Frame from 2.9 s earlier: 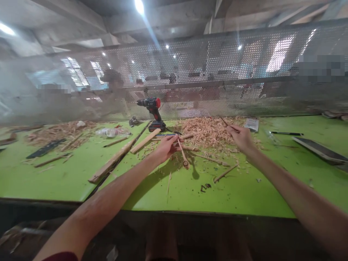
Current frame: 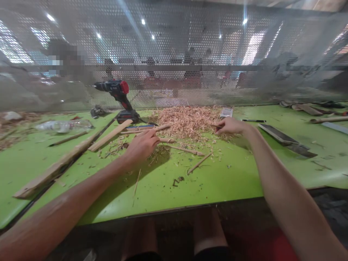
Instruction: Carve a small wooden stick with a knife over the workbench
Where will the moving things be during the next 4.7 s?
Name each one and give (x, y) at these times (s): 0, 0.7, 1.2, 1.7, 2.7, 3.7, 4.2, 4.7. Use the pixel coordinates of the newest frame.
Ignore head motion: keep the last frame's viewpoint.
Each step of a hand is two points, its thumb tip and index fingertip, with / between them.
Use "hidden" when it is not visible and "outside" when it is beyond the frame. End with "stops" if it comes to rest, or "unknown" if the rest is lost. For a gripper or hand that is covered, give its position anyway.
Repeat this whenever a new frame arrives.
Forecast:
thin dark carving knife: (216, 125) (203, 116) (187, 132) (178, 124) (179, 132) stops
small wooden stick: hidden hidden (183, 138) (177, 134) (178, 138) stops
left hand: (159, 140)/(158, 146) (168, 144)/(170, 145) (188, 136)/(187, 140) (179, 134)/(180, 137) (178, 139)/(178, 141) (178, 138)/(177, 142) (178, 139)/(178, 141) (178, 139)/(180, 139)
right hand: (212, 135)/(218, 134) (204, 126)/(205, 127) (181, 141)/(188, 139) (176, 134)/(182, 136) (172, 136)/(182, 141) (172, 137)/(183, 142) (173, 138)/(182, 142) (174, 137)/(181, 140)

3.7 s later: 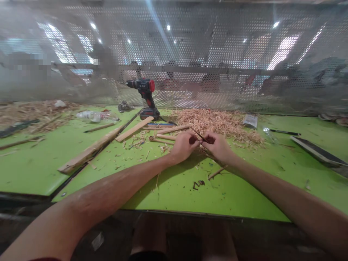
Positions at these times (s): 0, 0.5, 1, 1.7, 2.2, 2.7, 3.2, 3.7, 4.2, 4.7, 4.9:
right hand: (193, 139)/(203, 145) (194, 140)/(203, 145) (195, 139)/(201, 143) (196, 140)/(199, 143) (195, 140)/(200, 144) (197, 141)/(198, 144) stops

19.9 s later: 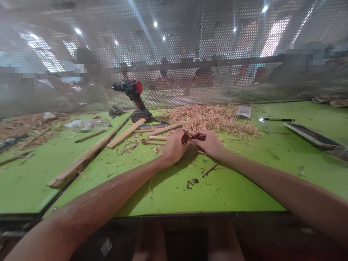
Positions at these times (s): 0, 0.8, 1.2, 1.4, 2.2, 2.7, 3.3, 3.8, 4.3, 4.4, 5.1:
thin dark carving knife: (190, 135) (192, 134) (193, 134) (193, 134) (194, 134) (193, 134) (193, 135) (198, 133) (193, 132) stops
small wooden stick: (189, 140) (190, 139) (190, 138) (191, 138) (191, 138) (190, 138) (191, 139) (190, 136) (190, 138) (190, 137) (186, 133)

